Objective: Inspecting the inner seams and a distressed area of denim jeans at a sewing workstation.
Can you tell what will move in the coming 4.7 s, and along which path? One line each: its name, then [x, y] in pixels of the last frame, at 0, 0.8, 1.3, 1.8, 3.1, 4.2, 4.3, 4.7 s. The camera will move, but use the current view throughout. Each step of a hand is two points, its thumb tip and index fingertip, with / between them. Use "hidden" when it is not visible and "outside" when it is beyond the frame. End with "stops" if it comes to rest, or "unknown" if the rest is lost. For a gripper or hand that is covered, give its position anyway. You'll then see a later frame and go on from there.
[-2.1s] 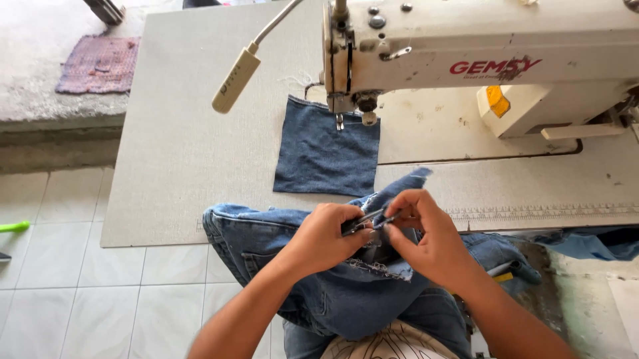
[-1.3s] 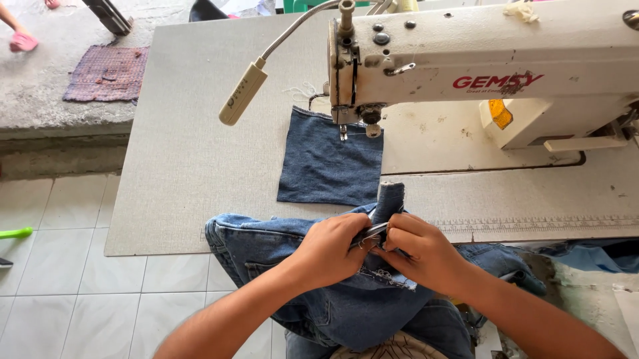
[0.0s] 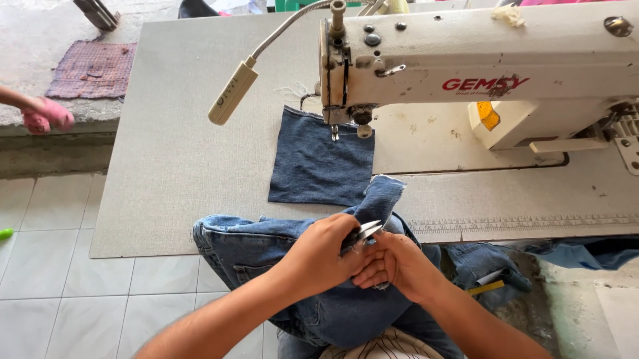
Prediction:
blue denim jeans: [324, 297] [321, 284] [318, 265] [318, 265] [325, 262] stops
black metal thread snips: [361, 233] [348, 205] [330, 187] [302, 168] [345, 203] stops
left hand: [359, 243]/[348, 244] [344, 218]/[336, 219] [339, 195]/[340, 196] [318, 172]/[305, 160] [344, 213]/[358, 193] [340, 210]/[347, 202] stops
right hand: [376, 231]/[356, 259] [365, 226]/[371, 257] [354, 207]/[344, 198] [360, 203]/[350, 201] [359, 215]/[344, 224] [366, 198]/[350, 209] stops

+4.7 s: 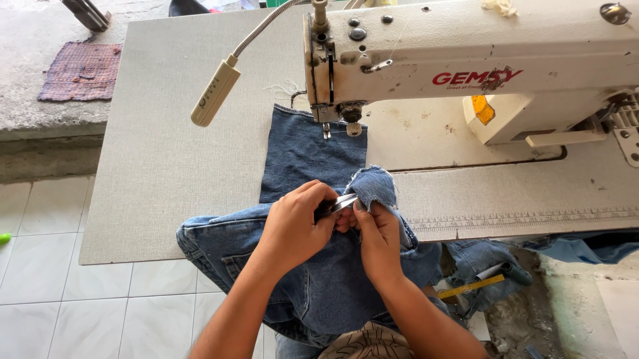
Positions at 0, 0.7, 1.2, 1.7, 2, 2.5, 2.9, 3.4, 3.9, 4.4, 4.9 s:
blue denim jeans: [319, 267] [319, 271] [317, 277] [310, 274] [310, 271] [312, 270] [289, 235] [277, 242] [279, 241] [280, 239] [280, 236]
black metal thread snips: [334, 205] [331, 197] [336, 207] [328, 204] [328, 201] [326, 211] [356, 246] [326, 248] [333, 247] [339, 238] [340, 236]
left hand: [332, 216]/[334, 202] [342, 206]/[338, 210] [343, 215]/[338, 220] [339, 210]/[335, 216] [340, 206]/[338, 213] [338, 212]/[333, 215] [352, 253]/[348, 255] [331, 265]/[318, 237] [333, 252]/[329, 241] [338, 246]/[331, 234] [337, 242]/[333, 230]
right hand: [355, 201]/[341, 215] [357, 216]/[355, 194] [350, 230]/[352, 228] [355, 220]/[352, 220] [355, 221]/[350, 221] [379, 230]/[380, 229] [368, 237]/[367, 266] [364, 249]/[342, 250] [359, 249]/[340, 252] [358, 246]/[353, 267] [358, 242]/[353, 262]

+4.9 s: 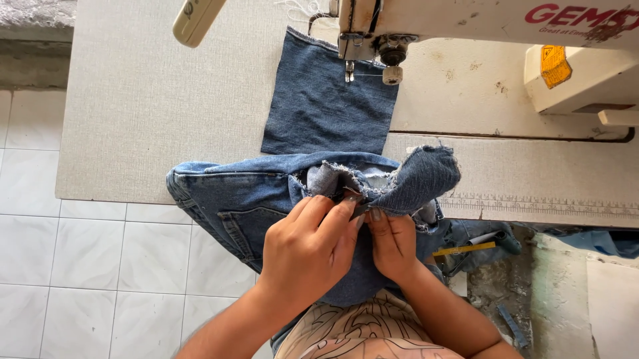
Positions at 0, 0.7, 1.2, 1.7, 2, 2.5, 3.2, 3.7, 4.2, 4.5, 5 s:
blue denim jeans: [286, 197] [297, 195] [340, 250] [340, 238] [340, 246] [342, 248] [347, 245] [341, 249] [299, 210] [326, 253] [330, 253]
black metal thread snips: [359, 209] [355, 197] [353, 188] [357, 161] [371, 181] [366, 165] [368, 153] [364, 157] [359, 174] [354, 178] [356, 185]
left hand: [354, 216]/[352, 201] [363, 194]/[352, 222] [374, 194]/[368, 164] [346, 167]/[349, 155] [364, 189]/[375, 161] [364, 177]/[358, 167] [371, 168]/[362, 167] [371, 169]/[366, 171] [381, 182]/[380, 184] [372, 182]/[372, 185] [378, 192]/[369, 198]
right hand: [373, 212]/[365, 232] [372, 207]/[362, 220] [380, 200]/[364, 204] [378, 197]/[371, 213] [383, 195]/[381, 212] [375, 174]/[374, 195] [378, 160]/[371, 191] [379, 167]/[372, 197] [392, 191]/[392, 199] [418, 184]/[399, 226] [447, 256]/[427, 257]

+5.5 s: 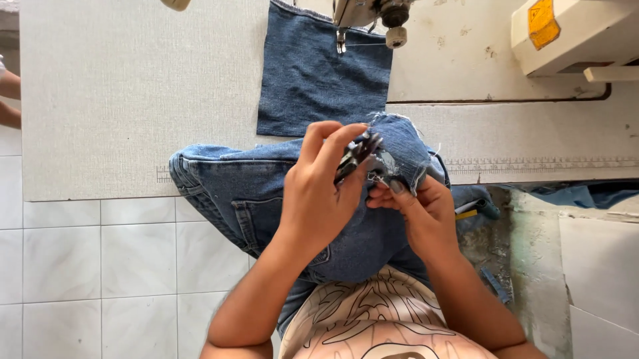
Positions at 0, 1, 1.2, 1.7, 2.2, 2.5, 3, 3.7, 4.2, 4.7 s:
blue denim jeans: [344, 234] [301, 172] [303, 174] [298, 172] [292, 171] [351, 230] [348, 212] [357, 198] [367, 202] [398, 210]
black metal thread snips: [356, 157] [372, 188] [375, 184] [378, 180] [367, 178] [388, 162] [361, 180] [402, 148] [404, 140] [415, 145]
left hand: [365, 165]/[364, 133] [373, 192]/[373, 180] [375, 185]/[375, 181] [380, 182]/[369, 189] [384, 185]/[371, 160] [385, 173]/[382, 153] [353, 185]/[360, 177] [396, 153]/[411, 146] [398, 139]/[420, 143] [431, 162]/[412, 126]
right hand: [392, 186]/[382, 181] [383, 191]/[378, 183] [383, 190]/[377, 182] [387, 187]/[379, 184] [396, 179]/[383, 179] [402, 170]/[388, 178] [445, 177]/[438, 193] [429, 169]/[423, 157] [416, 171]/[420, 156] [419, 143]/[429, 145]

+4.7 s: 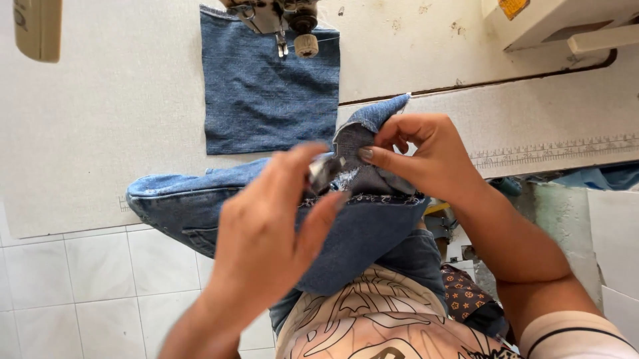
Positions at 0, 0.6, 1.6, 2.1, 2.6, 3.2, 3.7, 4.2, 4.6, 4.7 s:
blue denim jeans: [344, 227] [344, 238] [277, 219] [272, 224] [275, 223] [274, 220] [274, 218] [276, 216] [267, 207] [263, 202]
black metal thread snips: [323, 174] [319, 214] [345, 217] [351, 235] [346, 222] [348, 211] [336, 216] [366, 206] [354, 216] [342, 216]
left hand: [340, 192]/[322, 151] [323, 208]/[322, 194] [348, 221]/[343, 171] [349, 246]/[342, 217] [349, 228]/[340, 208] [349, 222]/[338, 203] [350, 215]/[338, 188] [352, 205]/[357, 193] [328, 203]/[342, 197] [318, 200]/[335, 194]
right hand: [363, 153]/[375, 154] [368, 173]/[324, 164] [400, 197]/[391, 186] [392, 212]/[394, 202] [383, 214]/[386, 213] [378, 209]/[379, 208] [384, 206]/[383, 197] [379, 201]/[379, 198] [376, 205]/[368, 200] [371, 205]/[363, 199]

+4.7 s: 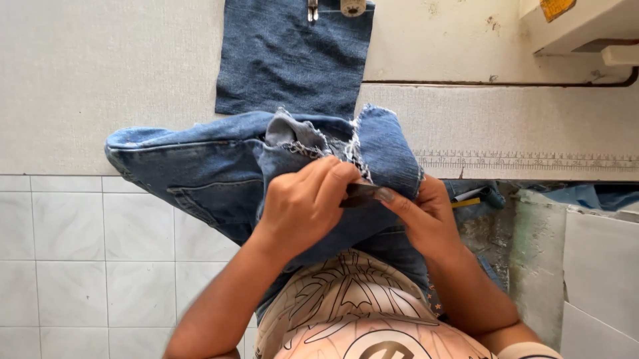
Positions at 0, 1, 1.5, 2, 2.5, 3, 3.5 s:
blue denim jeans: [275, 170] [272, 178] [273, 178] [275, 179] [277, 178] [275, 184] [273, 194]
black metal thread snips: [359, 193] [357, 185] [358, 183] [358, 183] [365, 172] [349, 184] [370, 192]
left hand: [337, 174]/[355, 170] [357, 197]/[351, 180] [355, 195]/[351, 182] [358, 193]/[356, 179] [368, 182]/[363, 180] [343, 183]/[348, 172] [365, 195]/[362, 173]
right hand: [383, 189]/[376, 183] [377, 181]/[363, 167] [380, 180]/[368, 164] [382, 182]/[372, 165] [380, 177]/[374, 173] [410, 165]/[405, 179] [455, 156]/[447, 152]

